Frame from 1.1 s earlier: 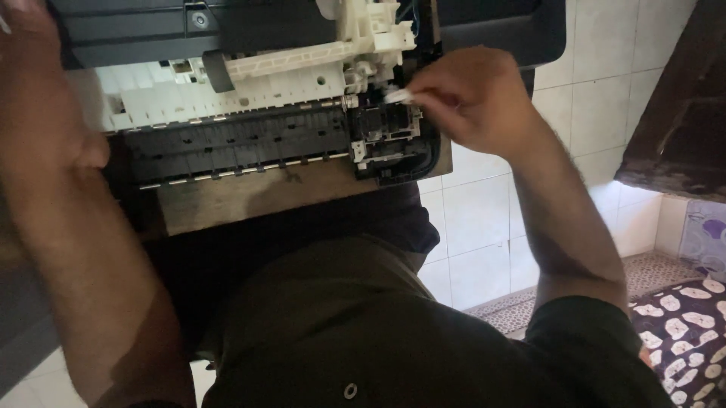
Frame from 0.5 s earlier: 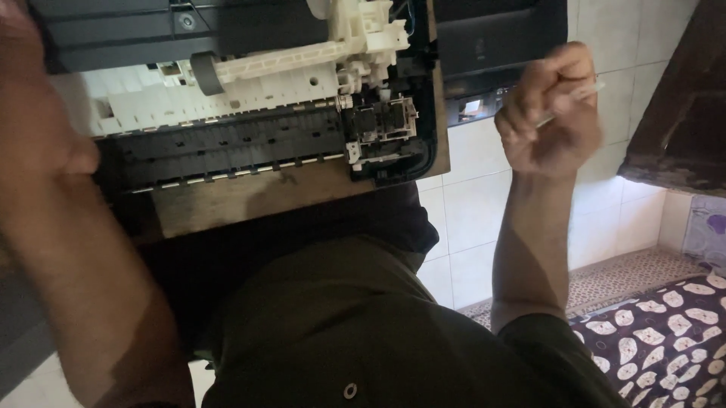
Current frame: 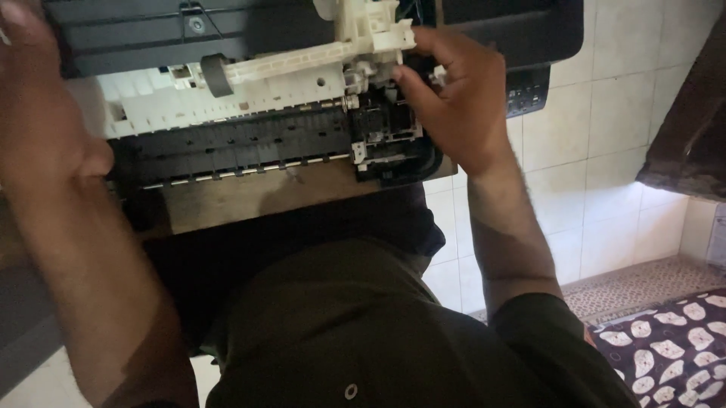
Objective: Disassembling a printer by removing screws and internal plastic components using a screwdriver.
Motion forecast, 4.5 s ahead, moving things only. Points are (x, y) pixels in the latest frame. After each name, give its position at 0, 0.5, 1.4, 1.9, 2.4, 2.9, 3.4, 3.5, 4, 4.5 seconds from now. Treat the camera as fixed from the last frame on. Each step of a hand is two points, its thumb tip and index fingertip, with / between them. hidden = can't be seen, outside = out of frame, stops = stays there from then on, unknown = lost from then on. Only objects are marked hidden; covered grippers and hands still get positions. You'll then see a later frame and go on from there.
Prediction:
small white plastic lever: (439, 74) (451, 69) (465, 69) (477, 63) (488, 48) (492, 39) (498, 30) (498, 27) (490, 34) (488, 36)
white and black paper feed assembly: (233, 62) (229, 63) (214, 63) (235, 59) (252, 46) (251, 41) (257, 41) stops
left hand: outside/(42, 2) (79, 151)/outside (36, 153)/(21, 114) (70, 158)/outside (58, 99)/outside outside outside outside outside/(37, 41) outside
right hand: (389, 67)/(392, 36) (395, 54)/(402, 42) (406, 41)/(422, 41) (418, 36)/(435, 43) (431, 22)/(440, 21) (438, 16)/(441, 16) (439, 15)/(439, 12) (439, 12)/(439, 9) (426, 25)/(437, 17) (425, 24)/(438, 15)

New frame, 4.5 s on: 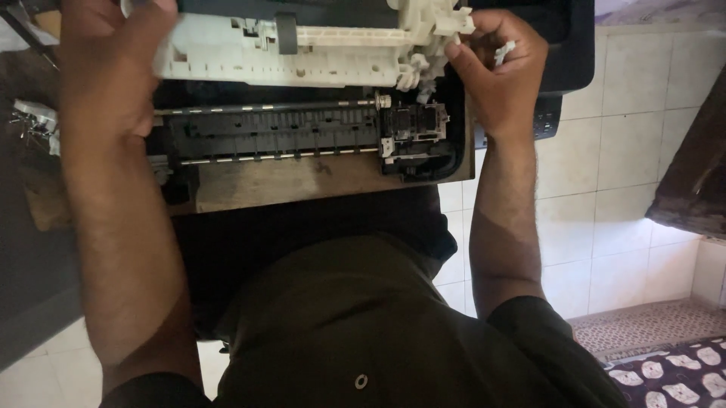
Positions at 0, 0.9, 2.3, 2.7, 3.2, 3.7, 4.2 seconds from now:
small white plastic lever: (504, 52) (513, 80) (492, 138) (491, 150) (531, 143) (478, 46) (464, 117)
white and black paper feed assembly: (306, 40) (296, 53) (292, 126) (287, 131) (289, 141) (286, 141) (276, 131)
gray ribbon cable: hidden hidden (263, 88) (263, 93) (269, 104) (247, 98) (226, 86)
left hand: outside (171, 66)/outside (204, 177)/(161, 142) (200, 174)/(137, 130) (187, 181)/(141, 140) (191, 182)/(144, 139) (193, 180)/(143, 136)
right hand: (448, 40)/(461, 33) (462, 60)/(474, 50) (459, 119)/(470, 114) (456, 116)/(467, 119) (479, 131)/(496, 99) (417, 56)/(407, 31) (440, 104)/(428, 108)

